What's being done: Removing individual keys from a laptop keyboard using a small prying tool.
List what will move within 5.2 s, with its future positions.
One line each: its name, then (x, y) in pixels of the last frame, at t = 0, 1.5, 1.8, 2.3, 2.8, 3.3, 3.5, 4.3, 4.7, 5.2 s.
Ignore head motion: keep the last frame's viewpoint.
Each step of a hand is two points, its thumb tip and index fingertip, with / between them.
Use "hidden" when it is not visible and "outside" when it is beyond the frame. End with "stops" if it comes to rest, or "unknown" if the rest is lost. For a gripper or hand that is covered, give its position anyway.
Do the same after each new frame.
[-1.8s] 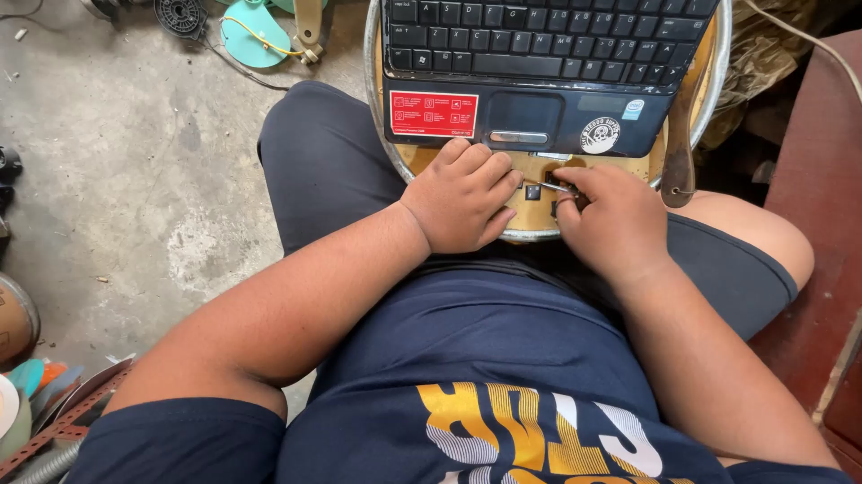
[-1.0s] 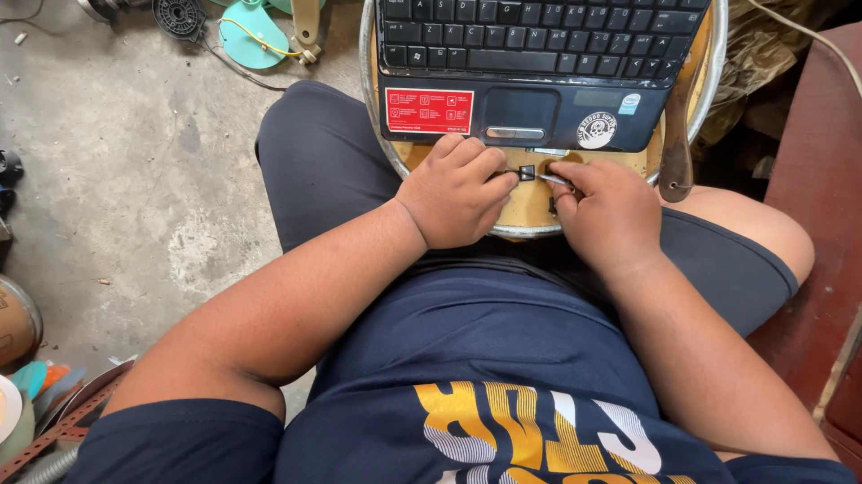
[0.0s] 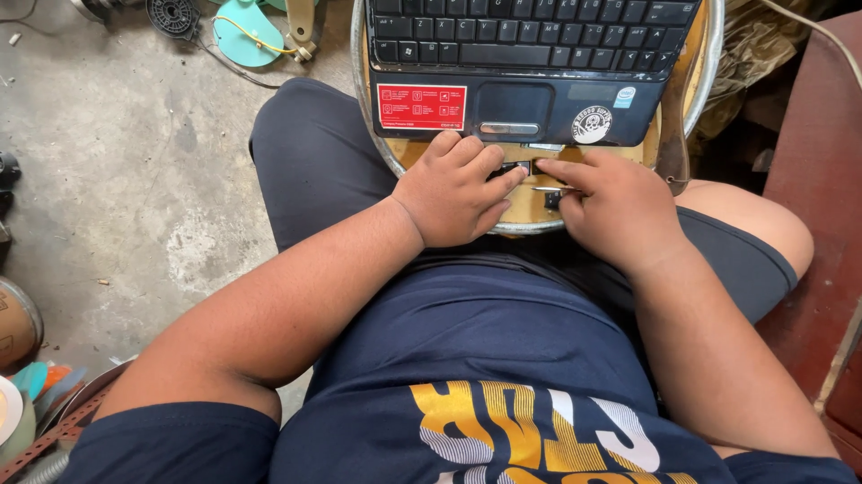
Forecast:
small red-handled screwdriver: (563, 190) (559, 185) (576, 192) (557, 192) (565, 183) (598, 205) (586, 184) (573, 187) (574, 177) (581, 184)
black keycap: hidden hidden hidden hidden hidden (573, 176) (578, 166) (563, 158) stops
left hand: (510, 200)/(516, 172) (516, 207)/(530, 181) (525, 227)/(537, 183) (526, 218)/(526, 179) (519, 217)/(527, 179) (509, 236)/(529, 189) (511, 237)/(530, 205) (527, 217)/(527, 180) (529, 225)/(543, 179) (528, 228)/(546, 178)
right hand: (573, 191)/(545, 165) (554, 188)/(552, 155) (571, 190)/(572, 169) (549, 193)/(545, 168) (562, 182)/(559, 154) (587, 198)/(589, 167) (585, 175)/(589, 157) (575, 179)/(570, 158) (571, 177)/(577, 159) (580, 188)/(584, 170)

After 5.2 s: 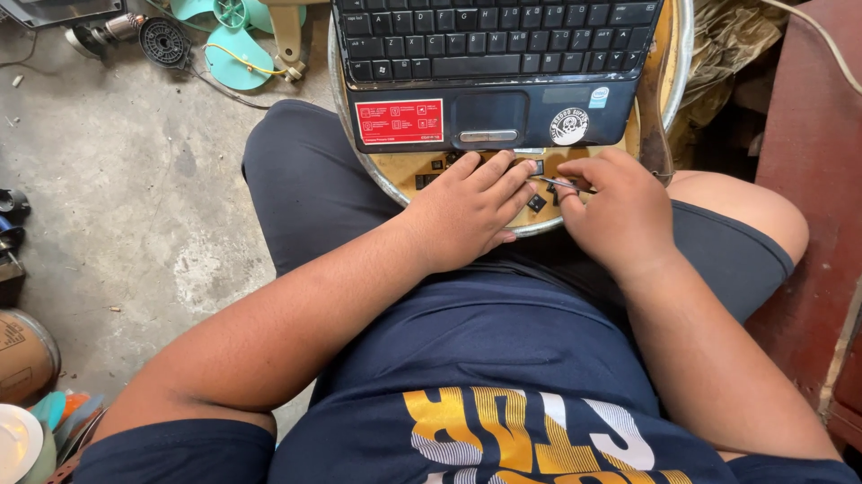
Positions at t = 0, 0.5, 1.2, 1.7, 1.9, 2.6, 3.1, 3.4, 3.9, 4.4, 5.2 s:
small red-handled screwdriver: (563, 186) (565, 195) (560, 177) (575, 178) (575, 176) (585, 197) (584, 181) (584, 191) (585, 186) (588, 186) (595, 178)
left hand: (512, 234)/(526, 183) (511, 237)/(523, 190) (489, 239)/(495, 195) (480, 226)/(482, 188) (475, 223)/(475, 187) (460, 195)/(457, 170) (452, 155)/(454, 107) (442, 150)/(448, 102) (431, 145)/(443, 94) (422, 142)/(440, 91) (454, 176)/(439, 88)
right hand: (562, 190)/(565, 172) (564, 200)/(560, 174) (554, 180)/(568, 160) (570, 181)/(579, 160) (574, 170)/(577, 152) (577, 191)/(592, 166) (592, 169)/(601, 157) (602, 178)/(606, 163) (597, 176)/(596, 157) (599, 170)/(593, 150) (611, 160)/(616, 157)

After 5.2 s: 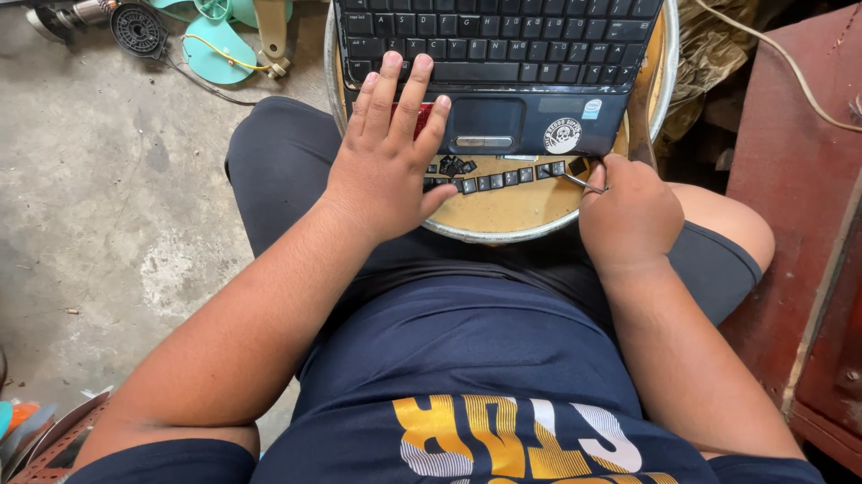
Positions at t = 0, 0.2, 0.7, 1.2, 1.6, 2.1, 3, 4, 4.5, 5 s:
small red-handled screwdriver: (587, 186) (588, 185) (587, 191) (581, 188) (588, 188) (584, 187) (557, 213) (423, 41) (411, 37) (406, 38)
left hand: (450, 179)/(439, 92) (462, 190)/(440, 94) (460, 187)/(438, 96) (460, 186)/(440, 96) (460, 190)/(438, 96) (457, 189)/(438, 97) (354, 50)/(347, 24) (372, 31)/(355, 12) (374, 47)/outside (376, 42)/outside
right hand: (603, 169)/(608, 166) (602, 170)/(608, 155) (598, 175)/(606, 161) (597, 171)/(601, 174) (602, 173)/(606, 163) (603, 183)/(597, 161) (563, 222)/(556, 207) (457, 69)/(436, 47) (452, 71)/(436, 49) (444, 63)/(424, 40)

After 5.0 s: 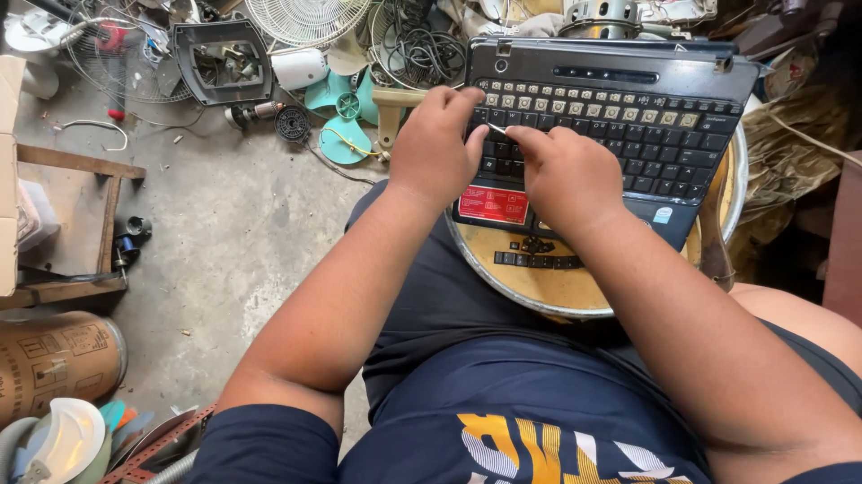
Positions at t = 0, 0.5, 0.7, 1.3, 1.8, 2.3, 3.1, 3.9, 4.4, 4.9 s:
small red-handled screwdriver: (501, 130) (542, 139) (553, 142) (544, 135) hidden hidden (511, 127) (648, 358) (595, 357) (574, 356)
black keycap: hidden hidden hidden hidden hidden (481, 119) hidden (567, 251) (565, 315) (523, 270)
left hand: (476, 132)/(477, 95) (466, 138)/(481, 118) (479, 134)/(482, 115) (479, 129)/(474, 112) (465, 131)/(473, 103) (465, 131)/(467, 114) (462, 110)/(456, 107) (554, 270)/(552, 244) (568, 322)/(566, 313) (518, 274)/(514, 267)
right hand: (531, 151)/(516, 133) (531, 156)/(502, 128) (527, 161)/(497, 123) (525, 161)/(493, 123) (527, 155)/(493, 120) (523, 160)/(503, 129) (523, 142)/(517, 136) (588, 239)/(576, 247) (616, 282)/(586, 300) (570, 291)/(575, 289)

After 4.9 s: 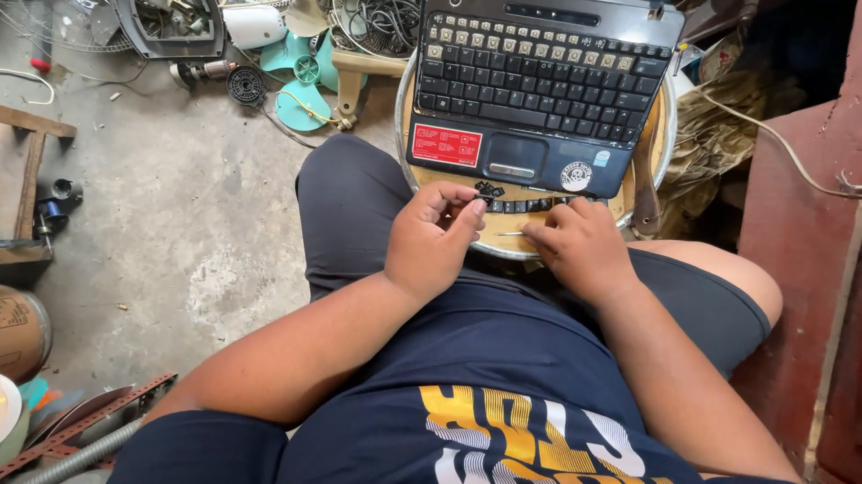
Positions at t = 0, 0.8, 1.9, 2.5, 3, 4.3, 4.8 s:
wooden-handled brush: (645, 168) (681, 121) (609, 228) (603, 238) (628, 210) (669, 159) (662, 168)
black keycap: (482, 200) (499, 210) (510, 226) (497, 222) (485, 220) (461, 224) (468, 232)
left hand: (477, 202)/(473, 199) (493, 225)/(495, 217) (505, 236)/(475, 233) (488, 217)/(458, 248) (482, 246)/(480, 238) (447, 230)/(457, 217) (454, 232)/(465, 221)
right hand: (528, 233)/(532, 231) (690, 176)/(686, 159) (620, 261)/(650, 217) (601, 275)/(632, 222) (635, 246)/(656, 208) (684, 169)/(719, 146) (488, 242)/(480, 232)

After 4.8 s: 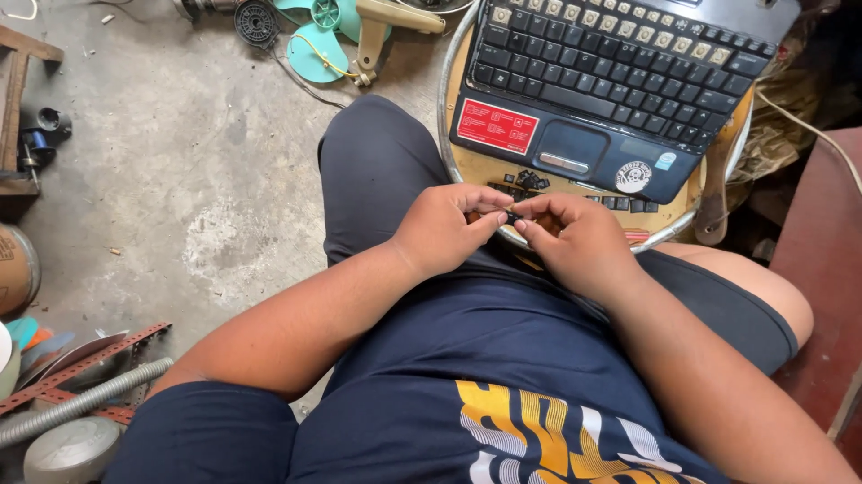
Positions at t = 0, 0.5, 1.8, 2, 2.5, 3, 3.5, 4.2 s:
small red-handled screwdriver: (633, 238) (633, 238) (633, 238) (609, 242) (652, 194) (596, 29) (589, 15) (581, 10)
left hand: (494, 214)/(505, 203) (463, 183)/(469, 170) (500, 72)/(508, 28) (502, 51)/(518, 12) (508, 29)/(515, 8) (514, 36)/outside (505, 35)/(518, 10) (515, 28)/(520, 14)
right hand: (527, 227)/(518, 216) (516, 213)/(515, 207) (596, 220)/(602, 205) (616, 251)/(618, 236) (632, 215)/(636, 198) (586, 87)/(584, 66) (587, 73)/(584, 61) (584, 64)/(563, 48)

